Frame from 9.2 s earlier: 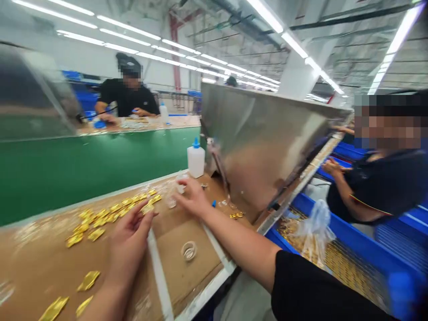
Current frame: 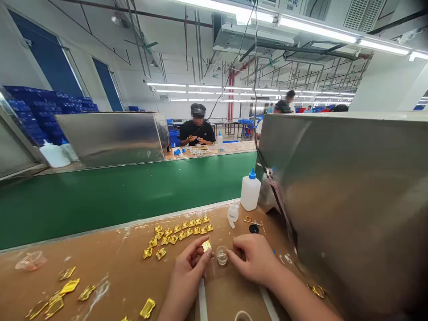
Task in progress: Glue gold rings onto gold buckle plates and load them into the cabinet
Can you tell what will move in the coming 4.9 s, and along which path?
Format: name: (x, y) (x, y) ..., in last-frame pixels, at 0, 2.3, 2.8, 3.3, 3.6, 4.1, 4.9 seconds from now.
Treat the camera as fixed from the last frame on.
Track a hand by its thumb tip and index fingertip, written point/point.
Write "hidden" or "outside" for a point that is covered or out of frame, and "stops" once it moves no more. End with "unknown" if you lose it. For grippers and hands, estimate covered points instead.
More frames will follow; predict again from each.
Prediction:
gold buckle plate: (207, 246) hidden (215, 270) stops
thin glue applicator stick: (225, 253) (228, 244) (227, 248) (227, 246) (228, 252) (221, 262) (229, 249)
right hand: (229, 252)/(240, 260) (225, 248)/(235, 255) (227, 246)/(237, 254) (230, 239)/(239, 250) (229, 247)/(240, 257) (224, 255)/(237, 264) (226, 249)/(237, 260)

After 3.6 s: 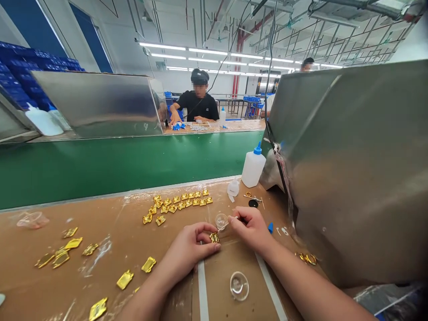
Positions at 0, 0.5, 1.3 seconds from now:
thin glue applicator stick: (227, 222) (220, 231) (228, 219)
right hand: (229, 217)/(239, 227) (223, 225)/(235, 233) (225, 220)/(236, 229)

